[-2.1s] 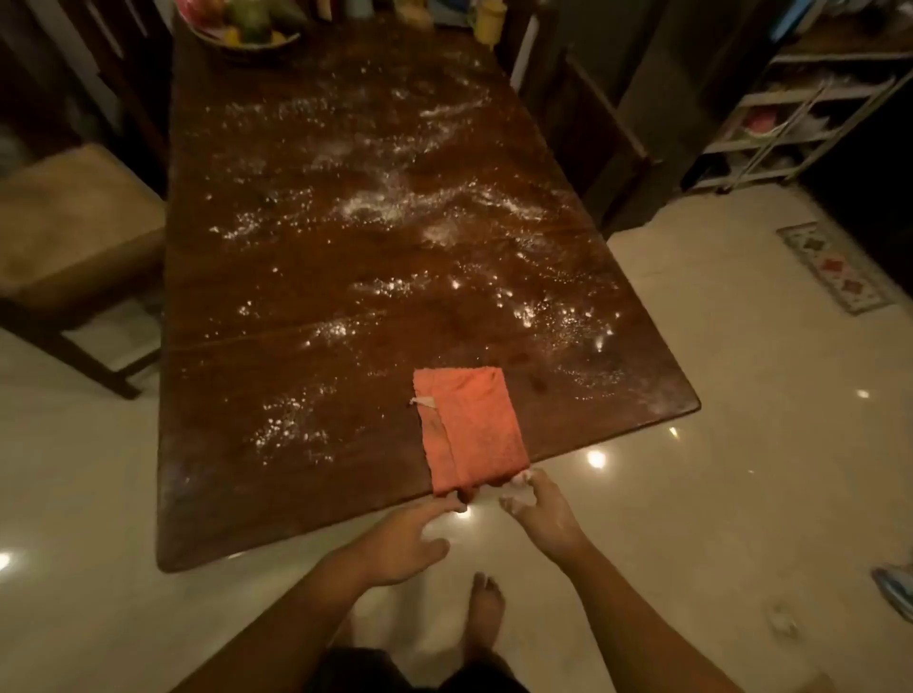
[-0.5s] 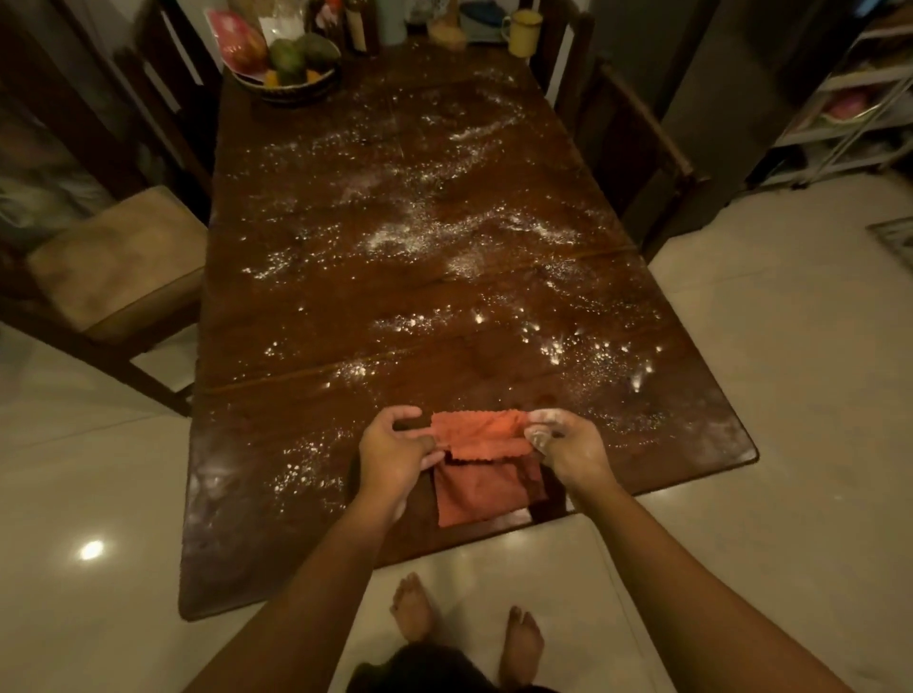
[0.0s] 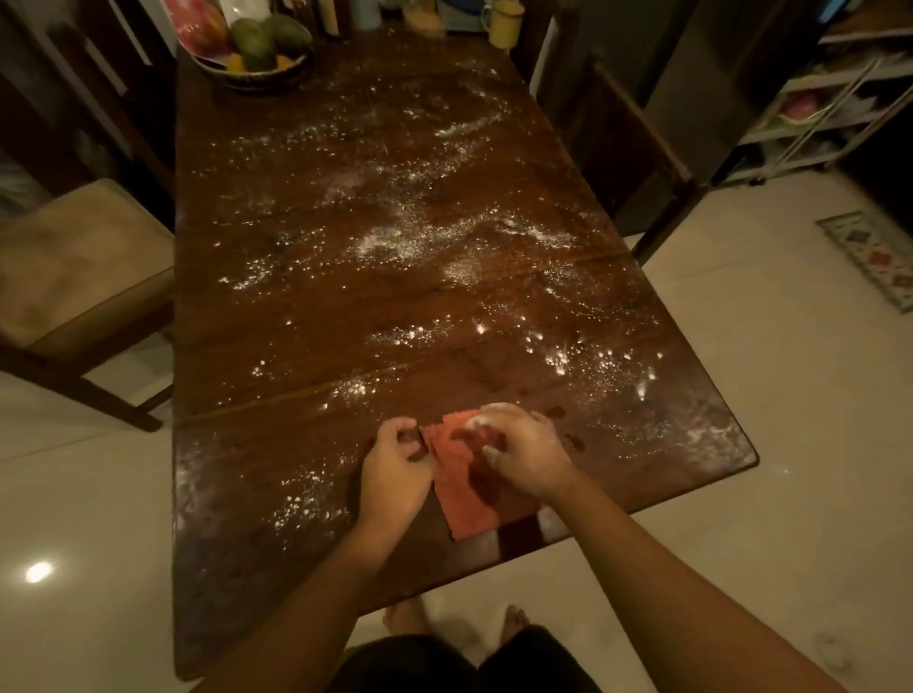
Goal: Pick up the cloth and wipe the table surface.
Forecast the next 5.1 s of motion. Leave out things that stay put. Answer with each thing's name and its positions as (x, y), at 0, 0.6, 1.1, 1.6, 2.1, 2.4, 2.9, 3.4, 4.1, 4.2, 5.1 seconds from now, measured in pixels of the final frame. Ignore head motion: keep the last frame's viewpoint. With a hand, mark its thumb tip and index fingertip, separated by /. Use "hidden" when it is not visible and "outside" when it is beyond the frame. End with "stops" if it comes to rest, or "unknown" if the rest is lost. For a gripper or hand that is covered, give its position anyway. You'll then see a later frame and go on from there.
orange cloth: (475, 479) (492, 483) (479, 469) (499, 490) (501, 503) (476, 514) (393, 498) (366, 440) (299, 436) (315, 389) (178, 402)
left hand: (436, 453)/(415, 423) (480, 506)/(448, 499) (464, 455)/(412, 444) (471, 480)/(485, 466) (488, 518)/(457, 487) (435, 519)/(424, 490) (294, 513)/(266, 477) (253, 463)/(225, 426) (254, 464)/(227, 426) stops
right hand: (485, 450)/(465, 422) (454, 448)/(448, 444) (500, 443)/(497, 409) (529, 463)/(523, 468) (524, 480)/(499, 453) (509, 522)/(468, 510) (436, 508)/(394, 497) (398, 445)/(356, 429) (335, 428)/(288, 431) (347, 386)/(301, 377) (207, 383)/(163, 402)

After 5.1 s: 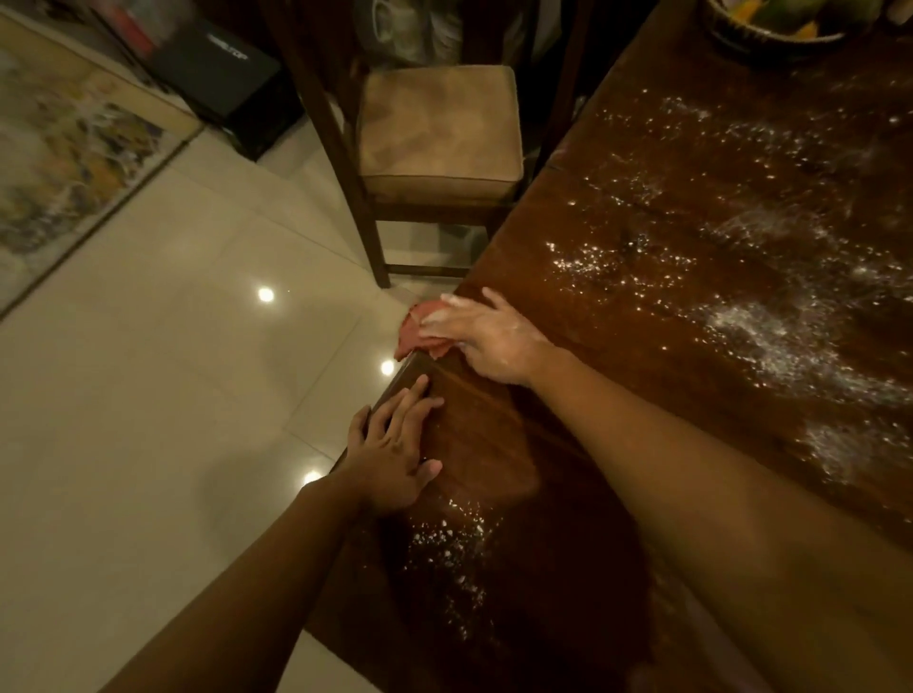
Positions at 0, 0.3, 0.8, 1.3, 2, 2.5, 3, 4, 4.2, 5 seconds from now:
orange cloth: (427, 329) (433, 326) (473, 479) (420, 426) (342, 537) (474, 582) (497, 572) (471, 561) outside (682, 670)
left hand: (442, 459)/(440, 392) (442, 459)/(439, 404) (407, 468)/(425, 397) (337, 409)/(371, 354) (387, 434)/(425, 380) (410, 474)/(438, 420) (410, 468)/(441, 418) (450, 521)/(465, 453) (450, 522)/(466, 453) (453, 534)/(472, 467)
right hand: (463, 339)/(420, 326) (476, 349)/(423, 328) (520, 494)/(472, 484) (460, 447)/(418, 416) (363, 590)/(319, 535) (514, 640)/(475, 575) (533, 627)/(500, 565) (464, 619)/(447, 557) outside (629, 688)/(664, 636)

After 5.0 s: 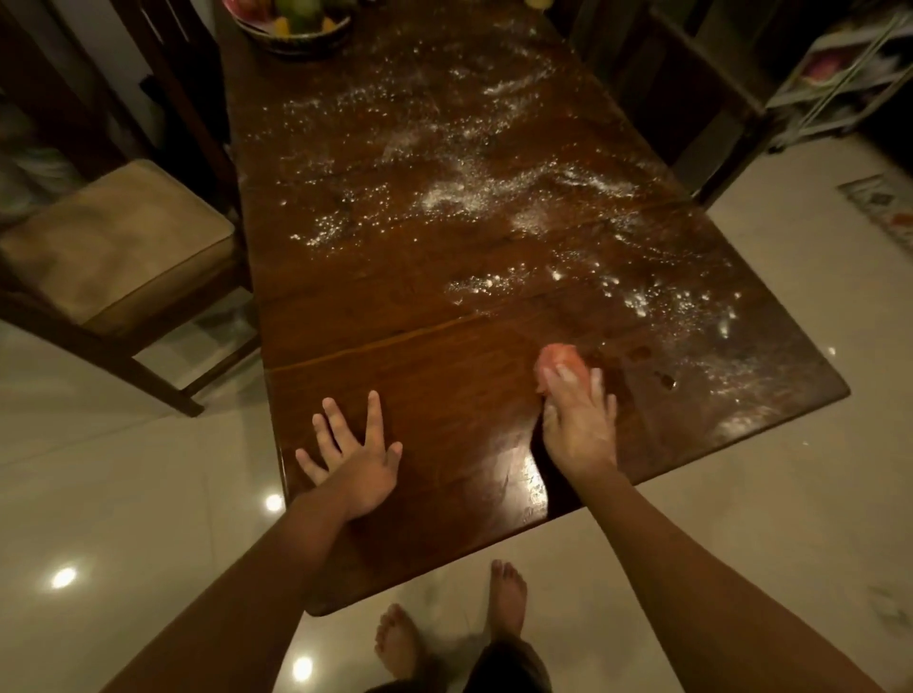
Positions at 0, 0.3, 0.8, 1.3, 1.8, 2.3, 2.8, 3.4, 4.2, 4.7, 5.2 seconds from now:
orange cloth: (561, 370) (583, 381) (587, 334) (504, 362) (496, 321) (487, 266) (448, 274) (439, 337) (461, 317) (468, 315) (564, 273)
left hand: (402, 440)/(375, 395) (404, 440)/(375, 396) (399, 436)/(371, 394) (400, 436)/(377, 393) (403, 437)/(376, 394) (401, 441)/(378, 393) (403, 440)/(380, 392) (402, 441)/(378, 393) (407, 449)/(381, 397) (398, 320)/(401, 277) (398, 329)/(406, 283)
right hand: (553, 407)/(543, 367) (592, 413)/(587, 375) (575, 373)/(567, 332) (540, 391)/(506, 365) (531, 338)/(499, 316) (509, 288)/(489, 258) (454, 308)/(433, 274) (476, 365)/(436, 340) (483, 352)/(466, 311) (491, 347)/(473, 310) (552, 298)/(573, 273)

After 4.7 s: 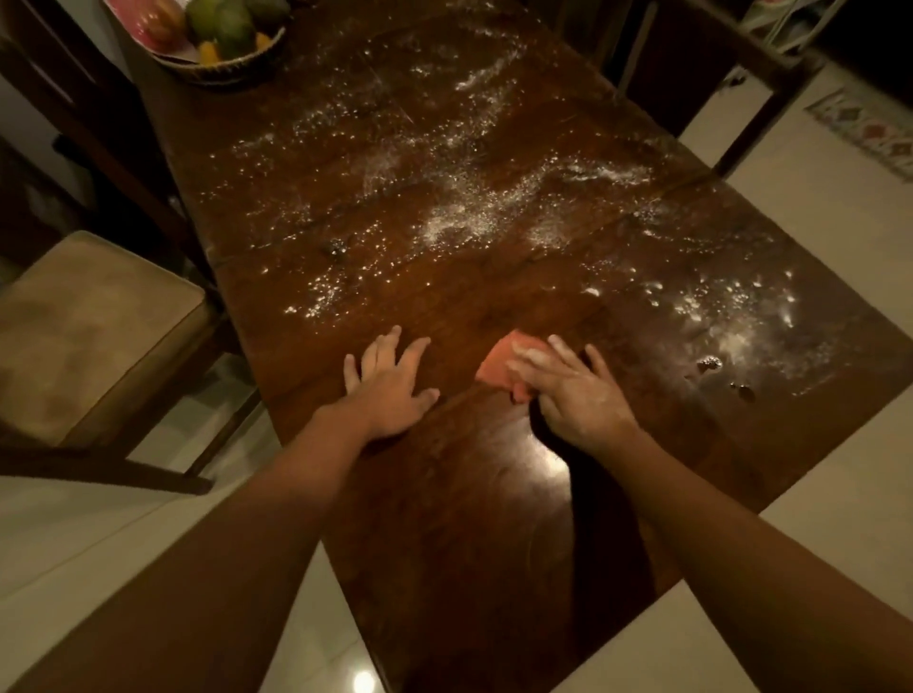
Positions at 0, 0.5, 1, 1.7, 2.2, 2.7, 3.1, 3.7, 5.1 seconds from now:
orange cloth: (512, 364) (603, 290) (539, 288) (484, 354) (490, 285) (413, 252) (416, 274) (410, 210) (448, 183)
left hand: (437, 389)/(426, 335) (438, 397)/(432, 340) (437, 396)/(432, 343) (417, 385)/(418, 331) (495, 303)/(521, 251) (413, 246)/(433, 227) (413, 269)/(443, 241) (405, 206)/(436, 189) (442, 180)/(475, 161)
right hand: (546, 395)/(515, 356) (595, 320)/(610, 286) (521, 324)/(528, 282) (525, 379)/(537, 346) (537, 389)/(558, 359) (532, 393)/(558, 362) (455, 312)/(488, 289) (457, 318)/(489, 293) (465, 313)/(492, 289)

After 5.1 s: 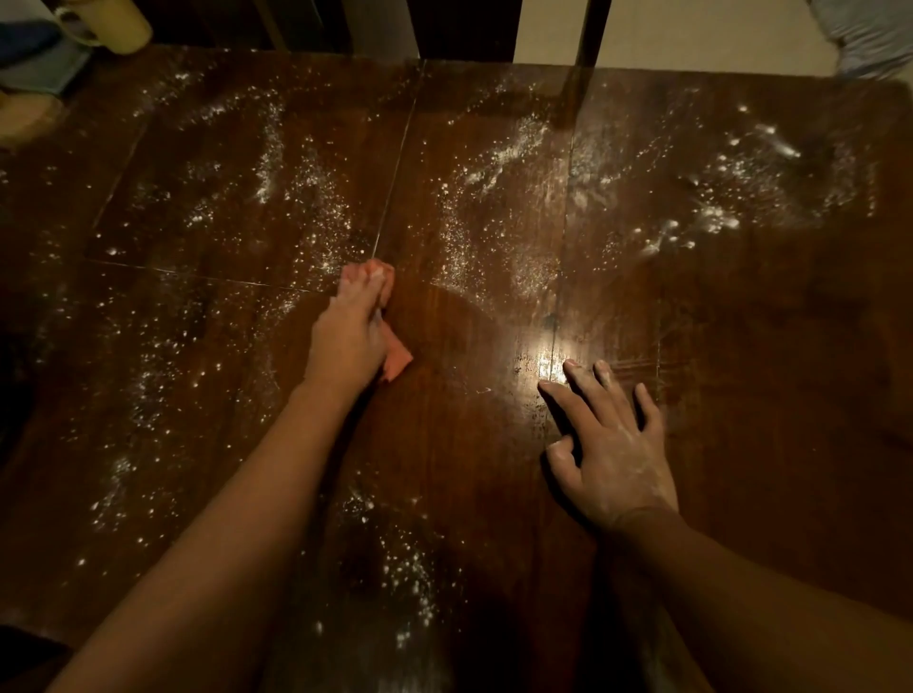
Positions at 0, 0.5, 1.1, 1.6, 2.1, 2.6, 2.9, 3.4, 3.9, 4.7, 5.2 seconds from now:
orange cloth: (372, 312) (434, 324) (467, 289) (373, 361) (317, 550) (316, 537) (493, 480) (496, 397) (508, 567) (388, 531) (466, 423)
left hand: (371, 318)/(384, 267) (405, 353)/(457, 300) (449, 310)/(498, 266) (367, 380)/(390, 326) (334, 570)/(313, 510) (350, 544)/(289, 501) (505, 528)/(527, 458) (475, 445)/(523, 387) (521, 636)/(551, 568) (434, 550)/(376, 493) (472, 459)/(476, 386)
right hand: (563, 437)/(550, 381) (564, 430)/(568, 368) (564, 432)/(565, 370) (561, 435)/(566, 374) (546, 443)/(568, 372) (546, 439)/(568, 372) (555, 434)/(566, 371) (561, 430)/(570, 371) (555, 432)/(566, 369) (587, 456)/(569, 393) (661, 434)/(646, 373)

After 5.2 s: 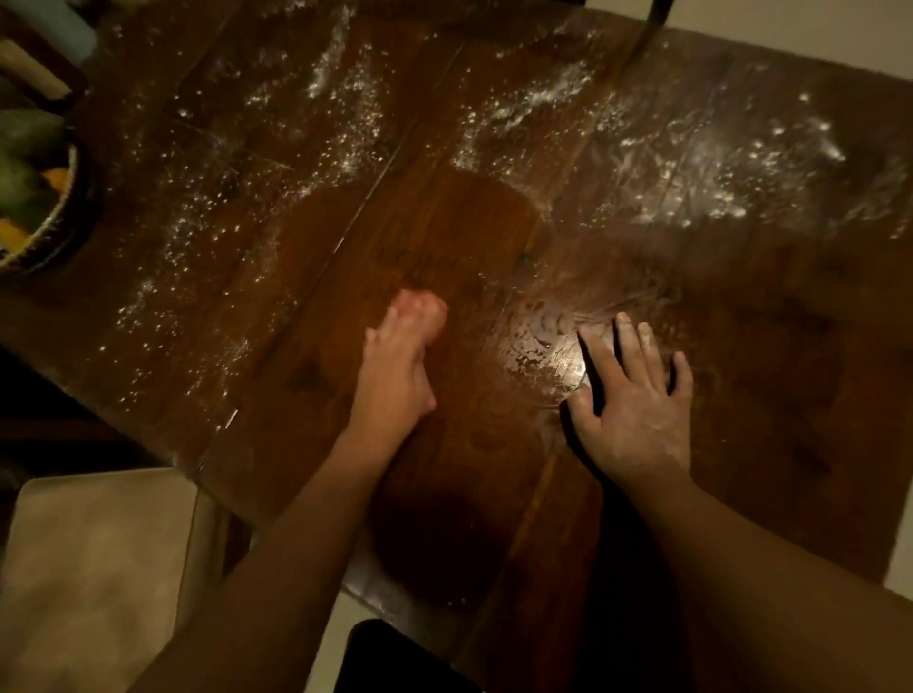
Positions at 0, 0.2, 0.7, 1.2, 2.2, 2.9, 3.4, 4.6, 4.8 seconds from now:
orange cloth: (418, 329) (503, 246) (424, 300) (366, 502) (356, 505) (229, 384) (249, 292) (101, 229) (159, 215)
left hand: (410, 357)/(430, 294) (494, 279)/(523, 217) (421, 323)/(443, 273) (363, 524)/(399, 485) (357, 517)/(374, 460) (236, 377)/(224, 345) (252, 316)/(250, 249) (116, 226)/(114, 192) (164, 238)/(176, 195)
right hand: (583, 384)/(591, 329) (588, 381)/(605, 325) (600, 373)/(630, 322) (596, 394)/(613, 340) (522, 575)/(518, 497) (401, 401)/(383, 350) (411, 392)/(387, 350) (287, 343)/(292, 296) (291, 342)/(292, 296)

